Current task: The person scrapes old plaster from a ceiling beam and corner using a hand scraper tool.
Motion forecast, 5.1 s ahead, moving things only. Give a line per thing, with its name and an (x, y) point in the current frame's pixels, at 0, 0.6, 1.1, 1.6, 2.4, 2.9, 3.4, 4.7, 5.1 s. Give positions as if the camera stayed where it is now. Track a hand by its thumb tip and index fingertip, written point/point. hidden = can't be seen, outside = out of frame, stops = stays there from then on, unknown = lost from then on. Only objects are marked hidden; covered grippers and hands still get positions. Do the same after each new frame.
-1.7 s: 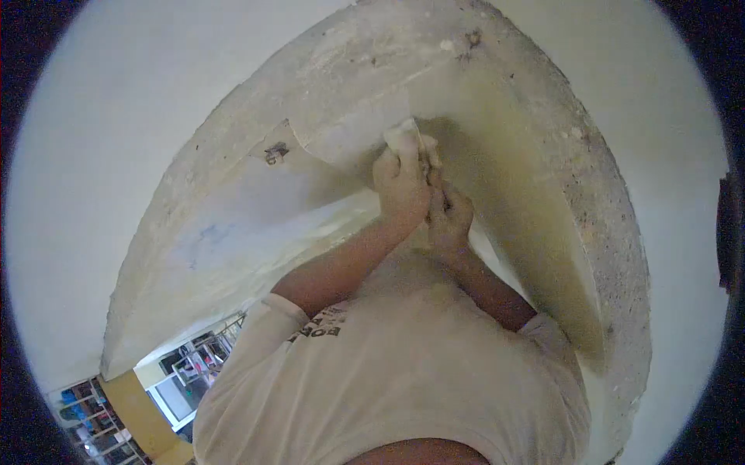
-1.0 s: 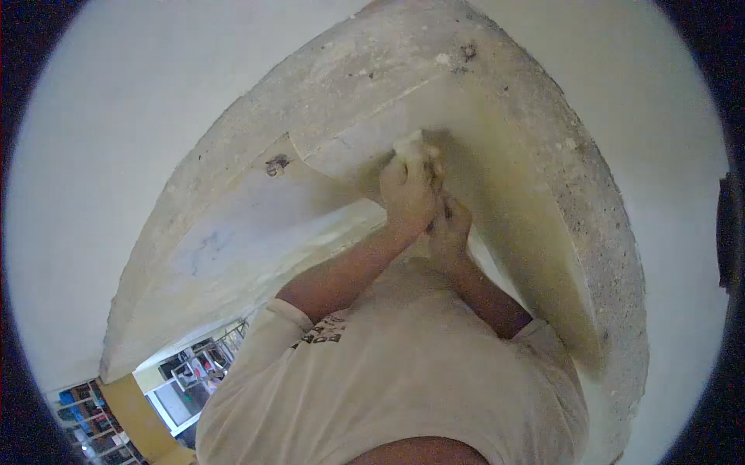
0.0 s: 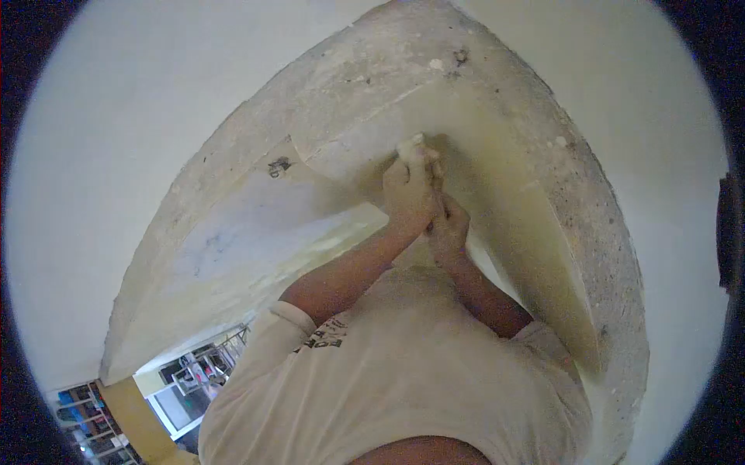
plaster-covered hand scraper: (417, 152) (427, 161) (434, 151) (429, 140) (452, 130) (437, 104) (424, 205) (389, 191) (391, 189)
left hand: (420, 145)/(437, 163) (435, 156)/(445, 171) (440, 144)/(451, 164) (435, 134)/(449, 154) (459, 119)/(475, 143) (450, 111)/(467, 127) (353, 236)/(361, 223) (386, 185)/(405, 203) (389, 187)/(404, 202)
right hand: (431, 196)/(425, 207) (442, 197)/(433, 212) (447, 190)/(437, 202) (451, 181)/(437, 198) (467, 175)/(456, 193) (451, 168)/(438, 168) (408, 235)/(412, 229) (399, 214)/(397, 204) (400, 211)/(399, 201)

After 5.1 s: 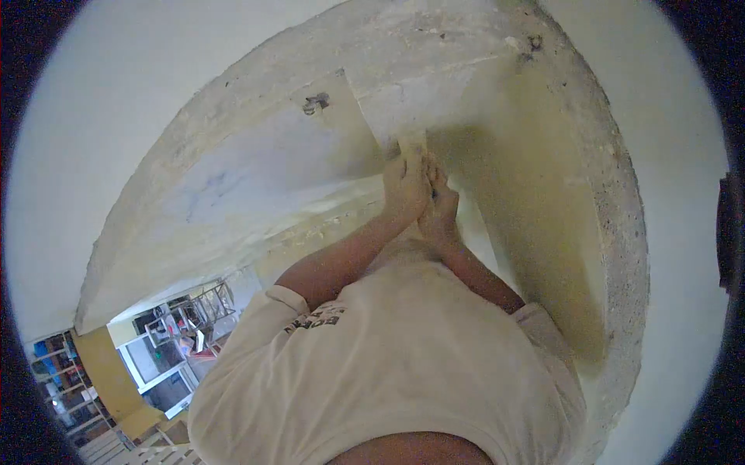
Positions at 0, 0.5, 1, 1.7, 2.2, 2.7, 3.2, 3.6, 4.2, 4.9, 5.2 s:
plaster-covered hand scraper: (417, 152) (413, 155) (415, 149) (424, 145) (427, 149) (427, 140) (424, 145) (425, 155) (446, 144) (430, 155) (424, 156)
left hand: (417, 149)/(429, 169) (414, 147)/(430, 169) (416, 151)/(428, 165) (426, 141)/(434, 163) (429, 144)/(442, 165) (431, 142)/(440, 169) (426, 147)/(438, 167) (428, 151)/(441, 170) (451, 146)/(456, 169) (434, 146)/(448, 168) (427, 143)/(441, 167)
right hand: (422, 176)/(422, 167) (419, 176)/(417, 173) (419, 173)/(418, 171) (430, 172)/(427, 163) (431, 179)/(430, 171) (429, 173)/(427, 168) (429, 179)/(427, 175) (434, 182)/(434, 176) (448, 179)/(446, 169) (439, 179)/(444, 170) (428, 179)/(433, 166)

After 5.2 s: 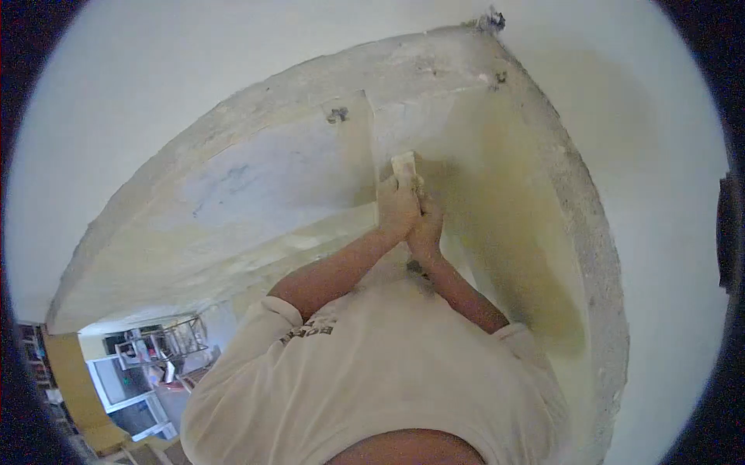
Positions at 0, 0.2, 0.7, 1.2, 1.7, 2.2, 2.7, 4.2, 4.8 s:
plaster-covered hand scraper: (406, 171) (410, 167) (406, 205) (414, 254) (418, 292) (389, 273) (375, 238) (396, 184) (400, 177)
left hand: (410, 158)/(420, 180) (407, 160)/(416, 183) (401, 194)/(406, 203) (370, 238)/(373, 235) (417, 281)/(421, 285) (383, 259)/(383, 257) (373, 228)/(375, 233) (395, 179)/(400, 178) (395, 178)/(403, 182)
right hand: (409, 190)/(414, 182) (406, 193)/(407, 186) (404, 229)/(408, 226) (412, 270)/(418, 266) (412, 306)/(409, 302) (389, 284)/(391, 286) (374, 235)/(372, 250) (398, 181)/(394, 196) (400, 176)/(399, 188)

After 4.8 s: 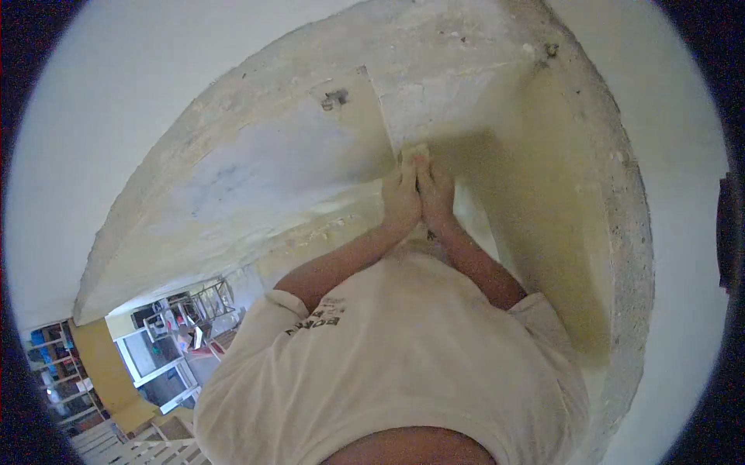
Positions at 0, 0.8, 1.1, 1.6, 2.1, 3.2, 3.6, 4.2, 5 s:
plaster-covered hand scraper: (417, 160) (421, 156) (422, 152) (415, 151) (421, 154) (429, 148) (426, 154) (452, 173) (401, 208)
left hand: (410, 163)/(420, 164) (416, 157)/(425, 166) (416, 154)/(429, 154) (413, 158)/(424, 162) (415, 160)/(424, 177) (424, 157)/(428, 156) (420, 149)/(429, 149) (330, 204)/(342, 202) (333, 246)/(343, 247)
right hand: (417, 159)/(416, 172) (421, 158)/(419, 169) (420, 153)/(419, 169) (416, 154)/(413, 171) (422, 157)/(415, 165) (423, 160)/(421, 152) (425, 155)/(422, 156) (440, 174)/(439, 183) (392, 209)/(405, 184)

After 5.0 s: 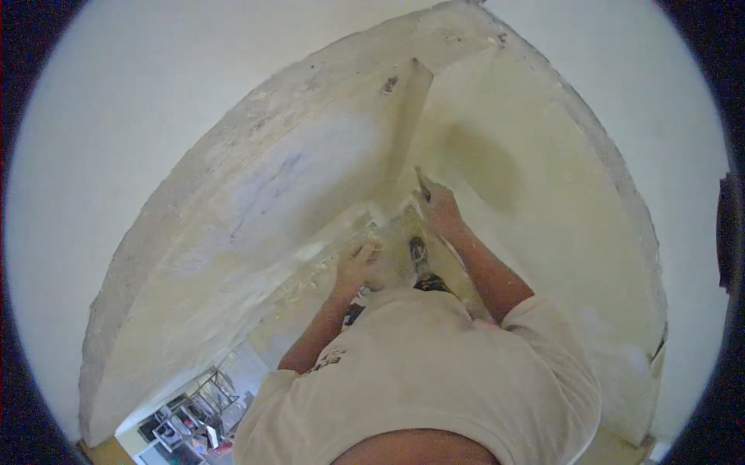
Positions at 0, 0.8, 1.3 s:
plaster-covered hand scraper: (423, 186) (652, 300) (660, 337)
left hand: (369, 246)/(375, 246) (443, 236)/(450, 240) (476, 245)/(476, 250)
right hand: (414, 190)/(419, 165) (602, 295)/(608, 275) (661, 331)/(670, 323)

